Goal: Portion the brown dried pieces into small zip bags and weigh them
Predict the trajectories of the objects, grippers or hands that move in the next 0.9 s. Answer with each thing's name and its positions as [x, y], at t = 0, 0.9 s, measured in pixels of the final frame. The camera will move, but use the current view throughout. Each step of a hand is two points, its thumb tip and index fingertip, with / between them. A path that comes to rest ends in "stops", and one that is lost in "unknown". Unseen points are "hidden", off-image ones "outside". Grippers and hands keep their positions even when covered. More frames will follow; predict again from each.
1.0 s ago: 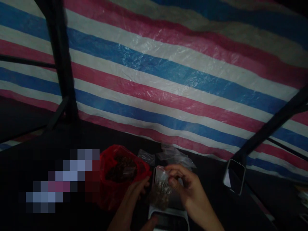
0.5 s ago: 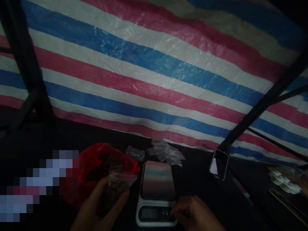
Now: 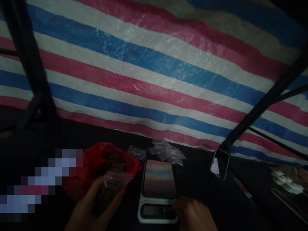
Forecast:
small clear zip bag of brown pieces: [135, 185] [161, 182]
right hand: [184, 219]/[171, 218] [162, 167]/[160, 172]

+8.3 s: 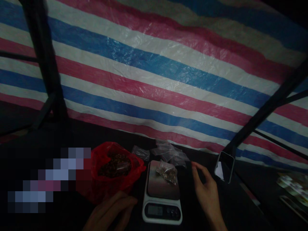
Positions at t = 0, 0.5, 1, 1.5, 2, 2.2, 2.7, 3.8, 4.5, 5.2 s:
small clear zip bag of brown pieces: [167, 173] [167, 173] [163, 165] [71, 185] [95, 180] [106, 177] [110, 178] [104, 182] [164, 176] [165, 176]
right hand: [193, 167]/[190, 164] [175, 168]/[174, 162] [159, 168]/[162, 158] [122, 169]/[115, 162] [116, 164]/[116, 156] [116, 171]/[108, 162] [118, 173]/[108, 164] [108, 194]/[105, 177] [163, 180]/[159, 168] [183, 163]/[179, 162]

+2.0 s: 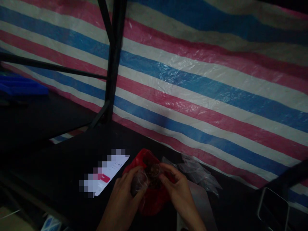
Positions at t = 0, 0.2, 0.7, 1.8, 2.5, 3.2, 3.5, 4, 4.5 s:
small clear zip bag of brown pieces: [139, 184] [146, 183] [147, 185] [150, 189] [199, 199] [202, 200] [202, 200] [200, 193] [175, 194]
small clear plastic scoop cup: [155, 171] [156, 177] [156, 177] [155, 174] stops
left hand: [145, 179]/[142, 168] [147, 181]/[148, 169] [146, 185]/[149, 170] unknown
right hand: [159, 174]/[157, 165] [160, 181]/[154, 171] [159, 183]/[154, 172] [153, 203]/[152, 185] [199, 203]/[194, 188] [226, 190]/[218, 188] [213, 189]/[206, 184] [197, 197]/[195, 182] [181, 187]/[178, 181]

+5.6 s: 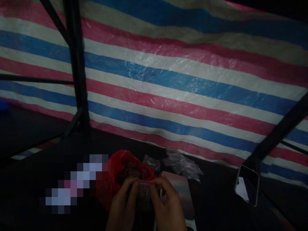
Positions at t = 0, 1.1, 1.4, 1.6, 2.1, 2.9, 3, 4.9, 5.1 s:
small clear zip bag of brown pieces: [144, 195] [146, 191] [148, 188] [159, 169] [139, 154] stops
small clear zip bag: [152, 163] [152, 163] [152, 163] [152, 163] [147, 168] [138, 179] [141, 178] [124, 181] [118, 182]
small clear plastic scoop cup: [133, 174] [133, 174] hidden hidden hidden hidden hidden [121, 178] [133, 166]
left hand: [139, 180]/[140, 183] [145, 180]/[145, 180] [147, 181]/[146, 189] [137, 182]/[146, 173] [108, 184]/[120, 177] [134, 179]/[137, 165] [137, 182]/[138, 165] [125, 178]/[124, 171] [120, 175]/[117, 172]
right hand: [151, 184]/[147, 189] [147, 180]/[146, 183] [148, 180]/[147, 187] [162, 157]/[161, 162] [143, 158]/[143, 155] [133, 176]/[131, 180] [138, 173]/[136, 177] [125, 183]/[109, 173] [133, 172]/[121, 166]

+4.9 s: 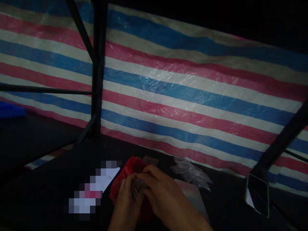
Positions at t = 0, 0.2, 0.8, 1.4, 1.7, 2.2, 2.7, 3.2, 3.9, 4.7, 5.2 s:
small clear zip bag: [137, 189] [131, 189] [117, 194] [125, 189] [133, 188] [134, 190] [122, 194] [118, 192] [123, 192] [118, 209] [121, 202]
small clear plastic scoop cup: [141, 184] [149, 172] [135, 185] [141, 178] [137, 181] [136, 181] [141, 173] [137, 180] [139, 172] [135, 193] [140, 186]
left hand: [143, 184]/[141, 177] [139, 181]/[134, 179] [127, 194]/[122, 183] [131, 184]/[127, 177] [132, 185]/[132, 177] [137, 187]/[135, 178] [126, 190]/[122, 183] [128, 183]/[123, 179] [130, 183]/[127, 182] [124, 205]/[122, 200] [130, 192]/[127, 192]
right hand: [147, 188]/[132, 178] [151, 178]/[140, 172] [142, 190]/[129, 186] [143, 184]/[138, 176] [140, 188]/[131, 177] [143, 184]/[127, 177] [144, 177]/[136, 171] [140, 185]/[134, 177] [143, 178]/[130, 174] [142, 202]/[127, 203] [142, 193]/[137, 183]

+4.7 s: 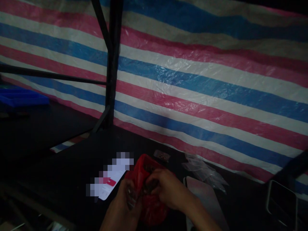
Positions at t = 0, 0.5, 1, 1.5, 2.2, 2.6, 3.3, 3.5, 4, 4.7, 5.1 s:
small clear zip bag: [131, 197] [135, 192] [151, 185] [151, 184] [143, 177] [129, 172] [162, 161] [163, 166] [158, 173] [160, 173] [158, 169]
small clear plastic scoop cup: [150, 185] [155, 179] [158, 183] [168, 174] [165, 180] [165, 180] hidden hidden hidden hidden hidden
red plastic bag of brown dried pieces: [149, 189] [149, 189] [149, 189] [149, 189] [149, 189] [149, 189] [149, 189] [149, 189] [152, 183] [152, 181] [153, 180]
left hand: [140, 195]/[136, 190] [146, 184]/[142, 184] [159, 182]/[156, 176] [159, 180]/[152, 172] [154, 176]/[146, 167] [145, 168]/[135, 160] [170, 156]/[160, 149] [170, 162]/[160, 150] [141, 164]/[140, 158] [137, 159]/[133, 153] [142, 166]/[143, 161]
right hand: [157, 196]/[143, 194] [157, 186]/[152, 176] [168, 189]/[149, 180] [170, 177]/[159, 169] [152, 224]/[146, 212] [131, 227]/[129, 219] [163, 173]/[159, 160] [165, 175]/[162, 165] [165, 175]/[159, 165] [167, 178]/[162, 166] [164, 172]/[158, 161]

